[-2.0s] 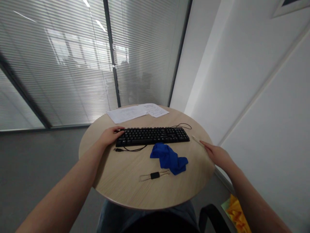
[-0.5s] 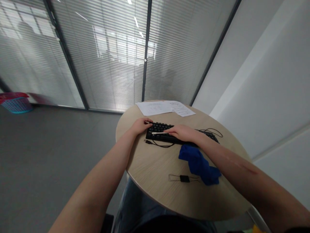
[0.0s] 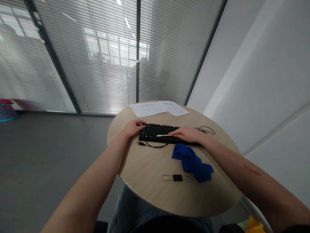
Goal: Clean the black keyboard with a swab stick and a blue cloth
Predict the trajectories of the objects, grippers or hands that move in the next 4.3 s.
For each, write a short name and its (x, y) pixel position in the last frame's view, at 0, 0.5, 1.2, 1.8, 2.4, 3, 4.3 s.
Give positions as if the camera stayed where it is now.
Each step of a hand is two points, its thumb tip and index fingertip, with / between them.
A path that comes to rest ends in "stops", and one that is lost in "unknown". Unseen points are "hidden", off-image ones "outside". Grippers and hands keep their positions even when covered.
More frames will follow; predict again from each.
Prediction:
white swab stick: (166, 135) (177, 136) (191, 137) (199, 137) (205, 137) (218, 138) (184, 133)
right hand: (174, 136)/(167, 135) (185, 136)/(179, 136) (200, 137)/(193, 136) (208, 136)/(201, 136) (215, 136)/(208, 136) (226, 137)/(220, 137) (194, 139)/(189, 135)

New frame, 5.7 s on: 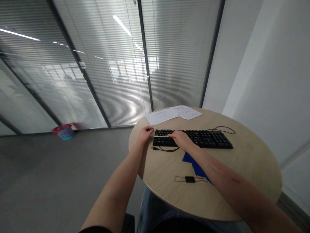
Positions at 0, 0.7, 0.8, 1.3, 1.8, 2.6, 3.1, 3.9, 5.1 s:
white swab stick: (162, 137) (165, 137) (165, 137) (173, 136) (186, 137) (206, 137) (212, 136) (216, 132) (205, 133)
right hand: (172, 137)/(167, 136) (175, 137)/(170, 137) (175, 137)/(170, 137) (182, 135)/(179, 136) (196, 136)/(192, 136) (218, 138)/(212, 136) (223, 136)/(218, 135) (228, 133)/(224, 132) (214, 133)/(212, 132)

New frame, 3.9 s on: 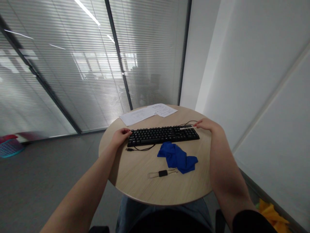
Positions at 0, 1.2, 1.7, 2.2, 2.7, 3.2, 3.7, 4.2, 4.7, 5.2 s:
white swab stick: (187, 127) (179, 130) (177, 130) (173, 131) (167, 131) (158, 133) (149, 134) (145, 134) (138, 135) (138, 132)
left hand: (132, 132)/(131, 132) (132, 132)/(131, 133) (132, 132)/(131, 132) (132, 132)/(131, 132) (132, 132)/(131, 133) (132, 133)/(132, 133) (131, 131)/(132, 133) (129, 128)/(132, 133) (129, 129)/(132, 134) (127, 129)/(130, 130)
right hand: (196, 127)/(193, 127) (186, 128)/(184, 128) (184, 129)/(183, 128) (179, 130)/(178, 130) (174, 131)/(173, 131) (165, 133)/(163, 133) (156, 133)/(155, 134) (153, 133)/(152, 134) (145, 134)/(144, 134) (144, 131)/(144, 131)

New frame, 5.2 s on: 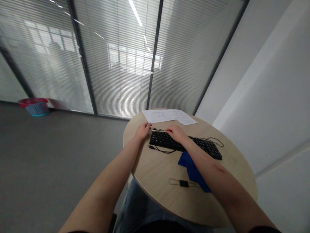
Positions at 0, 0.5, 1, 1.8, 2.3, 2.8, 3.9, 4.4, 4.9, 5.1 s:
white swab stick: (160, 131) (170, 133) (189, 137) (209, 138) (204, 145) (205, 157) (203, 155) (216, 148) (218, 152) (218, 153)
right hand: (166, 131)/(165, 132) (177, 133)/(175, 134) (197, 138)/(195, 139) (217, 140)/(214, 141) (209, 150)/(206, 147) (211, 165)/(203, 156) (207, 165)/(200, 157) (224, 158)/(217, 149) (224, 160)/(219, 153) (222, 160)/(218, 153)

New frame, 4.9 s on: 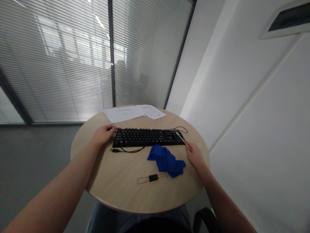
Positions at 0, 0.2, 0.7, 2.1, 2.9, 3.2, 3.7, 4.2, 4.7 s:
white swab stick: (183, 140) (183, 141) (183, 144) (179, 140) (189, 147) (187, 146) (186, 147) (186, 146) (183, 142)
left hand: (116, 128)/(117, 130) (116, 128)/(117, 130) (120, 129)/(119, 127) (123, 133)/(121, 128) stops
right hand: (187, 146)/(184, 141) (186, 147)/(183, 141) (188, 152)/(184, 146) (182, 148)/(179, 142) (191, 151)/(189, 144) (191, 154)/(189, 148) (191, 155)/(188, 149) (190, 155)/(187, 149) (187, 151)/(184, 145)

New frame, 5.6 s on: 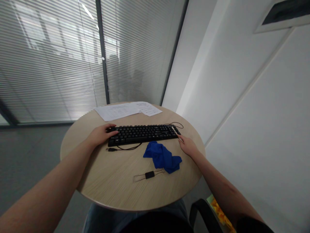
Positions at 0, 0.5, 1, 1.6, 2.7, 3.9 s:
white swab stick: (176, 133) (177, 133) (183, 134) (179, 133) (179, 133) (184, 142)
right hand: (180, 140)/(177, 135) (179, 139)/(176, 135) (186, 138)/(183, 133) (182, 138)/(179, 133) (181, 138)/(179, 133) (188, 150)/(185, 145)

